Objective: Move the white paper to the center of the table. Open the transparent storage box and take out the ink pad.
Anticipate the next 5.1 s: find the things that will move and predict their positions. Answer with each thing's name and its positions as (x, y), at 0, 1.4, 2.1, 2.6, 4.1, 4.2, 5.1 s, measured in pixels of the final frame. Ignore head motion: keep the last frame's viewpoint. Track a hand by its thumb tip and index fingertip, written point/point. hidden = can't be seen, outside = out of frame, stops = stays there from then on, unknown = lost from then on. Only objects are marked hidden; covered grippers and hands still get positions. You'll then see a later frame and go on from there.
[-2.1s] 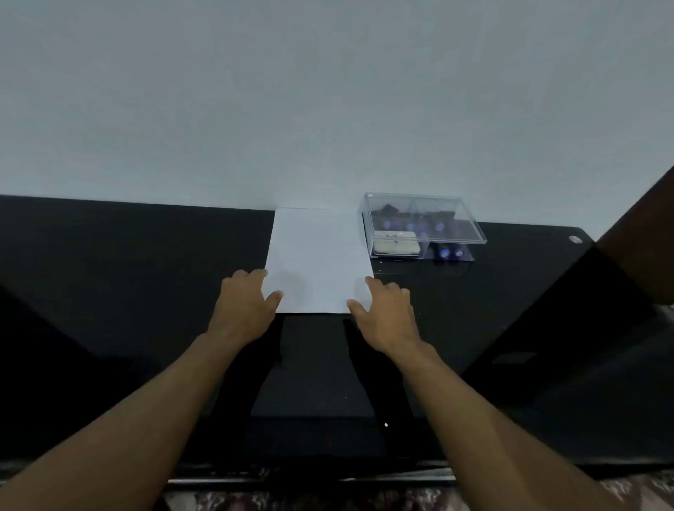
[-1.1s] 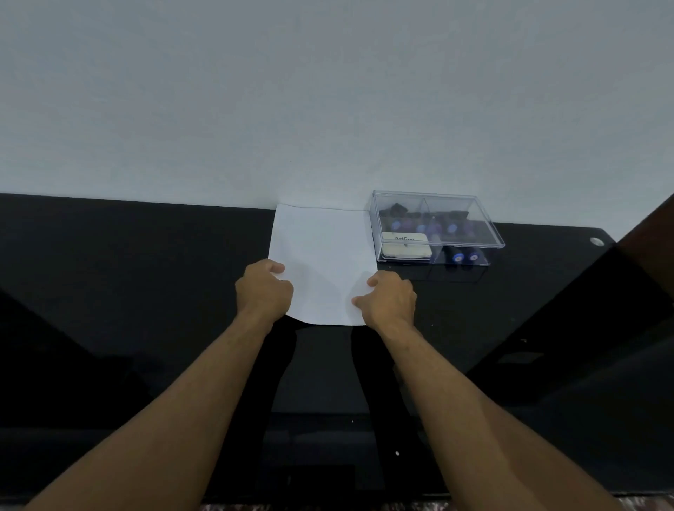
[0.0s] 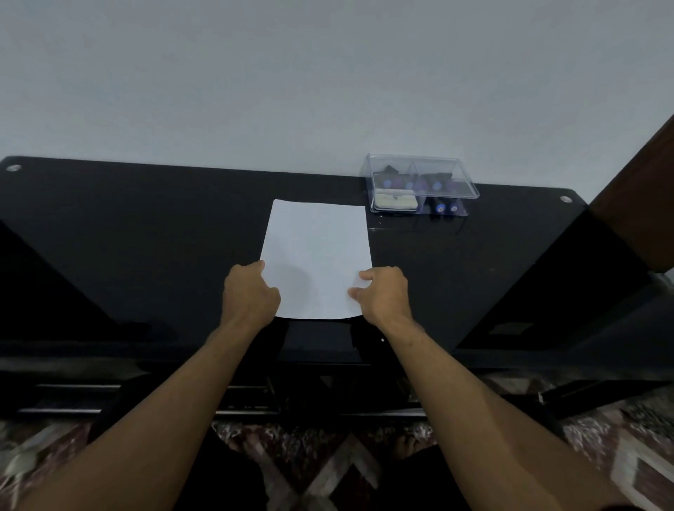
white paper sheet: (317, 258) (306, 274) stops
transparent storage box: (418, 192) (418, 192) (415, 188) (413, 191) (436, 291) stops
transparent box lid: (421, 176) (421, 176) (418, 173) (416, 176) (445, 276) stops
left hand: (268, 292)/(267, 274) (341, 243)/(322, 223) (403, 167)/(382, 156) (400, 174)/(380, 163) (416, 279)/(387, 253) (416, 281)/(387, 255) (393, 269)/(381, 256)
right hand: (352, 289)/(365, 273) (384, 241)/(403, 222) (448, 170)/(455, 179) (447, 177)/(457, 173) (489, 285)/(502, 269) (489, 286)/(503, 271) (496, 285)/(500, 285)

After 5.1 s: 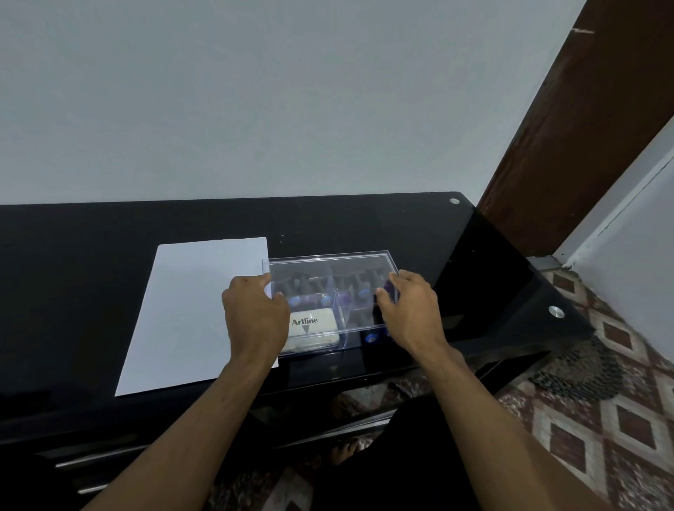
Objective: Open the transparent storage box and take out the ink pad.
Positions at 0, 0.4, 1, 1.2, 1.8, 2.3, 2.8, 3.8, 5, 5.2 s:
transparent box lid: (333, 292) (332, 286) (186, 280) (111, 287) (47, 278) (52, 277) (44, 282) stops
left hand: (278, 290)/(268, 277) (280, 290)/(267, 273) (126, 289)/(125, 297) (40, 296)/(43, 297) outside outside (19, 285)/(7, 269) (290, 317)/(294, 313) (283, 312)/(292, 307) (283, 311)/(291, 311)
right hand: (381, 290)/(388, 290) (377, 282)/(383, 294) (262, 265)/(255, 279) (188, 267)/(189, 256) (119, 274)/(112, 277) (103, 282)/(104, 262) (106, 273)/(116, 266) (336, 316)/(325, 307) (334, 311)/(318, 312) (325, 318)/(314, 322)

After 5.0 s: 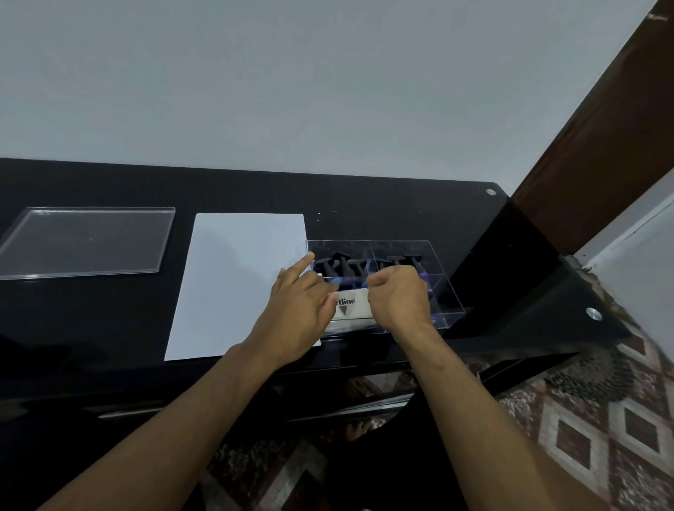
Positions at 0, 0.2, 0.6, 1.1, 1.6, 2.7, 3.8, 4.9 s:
Artline ink pad: (345, 307) (344, 306) (341, 308) (343, 300) (344, 284) (112, 296) (85, 309) (83, 298)
left hand: (331, 292)/(335, 287) (331, 291)/(334, 291) (329, 294)/(333, 298) (331, 294)/(336, 285) (319, 277)/(312, 257) (90, 317)/(68, 293) (60, 333)/(41, 304) (51, 342)/(15, 306)
right hand: (381, 296)/(365, 295) (372, 302)/(362, 305) (356, 299)/(361, 299) (356, 296)/(354, 271) (368, 281)/(369, 259) (119, 321)/(135, 271) (86, 332)/(108, 284) (120, 263)/(112, 274)

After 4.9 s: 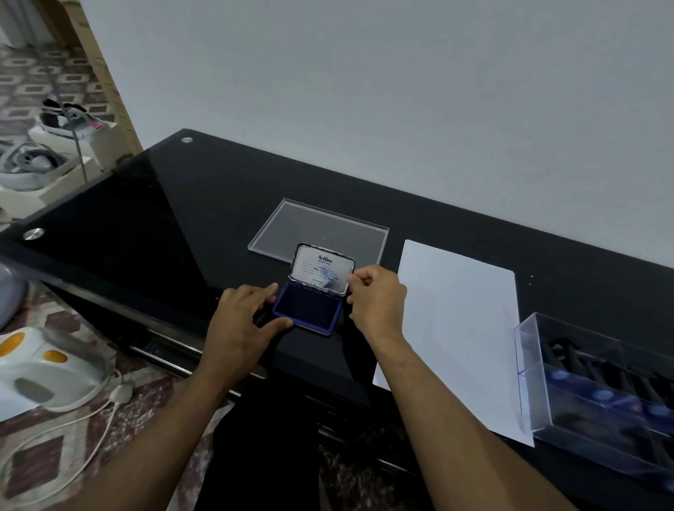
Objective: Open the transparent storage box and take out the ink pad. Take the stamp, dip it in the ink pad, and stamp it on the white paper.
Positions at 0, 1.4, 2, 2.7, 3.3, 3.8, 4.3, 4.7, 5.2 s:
black stamp with blue top: outside outside hidden hidden outside (583, 364) (370, 313) (318, 292) (311, 290)
left hand: (289, 323)/(274, 283) (469, 353)/(459, 318) (636, 433)/(632, 399) (628, 427)/(623, 397) (629, 427)/(625, 398) (494, 371)/(485, 331) (302, 329)/(290, 303) (273, 319)/(259, 285) (274, 312)/(272, 281)
right hand: (353, 274)/(348, 284) (511, 333)/(516, 323) outside outside outside (586, 365)/(584, 346) (379, 317)/(367, 325) (317, 289)/(311, 281) (305, 285)/(306, 278)

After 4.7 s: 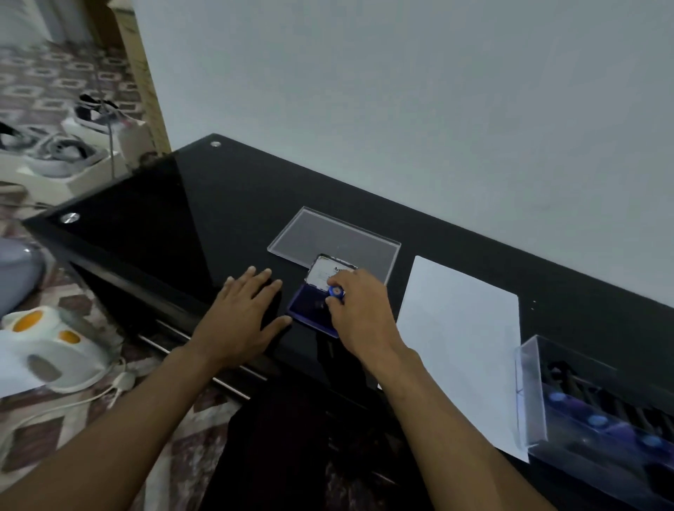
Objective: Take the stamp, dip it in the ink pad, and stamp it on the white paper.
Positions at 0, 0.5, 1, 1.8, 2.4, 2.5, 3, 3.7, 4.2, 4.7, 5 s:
black stamp with blue top: (334, 295) (327, 293) (326, 296) (325, 296) (328, 295) (336, 293) (463, 357) (559, 372) (547, 291) (535, 281) (529, 278)
left hand: (289, 317)/(276, 285) (291, 311)/(288, 282) (291, 312)/(288, 283) (290, 312)/(287, 282) (292, 313)/(287, 281) (291, 308)/(284, 275) (407, 341)/(399, 298) (492, 363)/(480, 319) (493, 305)/(481, 276) (482, 299)/(469, 281) (482, 300)/(469, 281)
right hand: (333, 292)/(328, 285) (322, 288)/(323, 281) (322, 295)/(324, 282) (323, 294)/(326, 275) (327, 290)/(331, 272) (337, 290)/(339, 271) (458, 349)/(459, 332) (551, 360)/(555, 343) (540, 287)/(544, 275) (529, 276)/(531, 268) (524, 273)/(525, 264)

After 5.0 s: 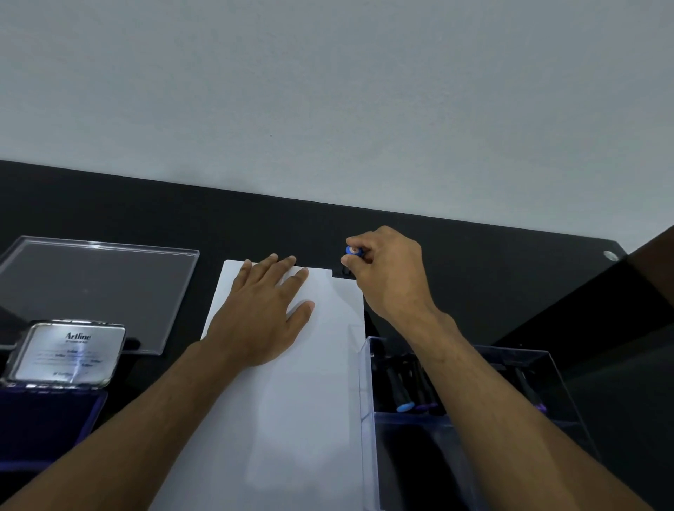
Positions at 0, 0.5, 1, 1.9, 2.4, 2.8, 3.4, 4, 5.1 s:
black stamp with blue top: (350, 261) (345, 265) (347, 265) (346, 266) (346, 266) (371, 255) (375, 265) (371, 266) (104, 368)
left hand: (309, 302)/(302, 272) (309, 301)/(301, 271) (309, 301)/(302, 271) (309, 301)/(302, 271) (309, 300)/(302, 269) (308, 301)/(301, 271) (309, 300)/(302, 269) (309, 301)/(303, 269) (40, 430)/(43, 361)
right hand: (348, 253)/(350, 238) (344, 256)/(347, 241) (345, 259)/(347, 244) (345, 259)/(346, 243) (345, 256)/(347, 241) (380, 243)/(383, 236) (393, 256)/(395, 251) (388, 256)/(392, 250) (103, 349)/(113, 332)

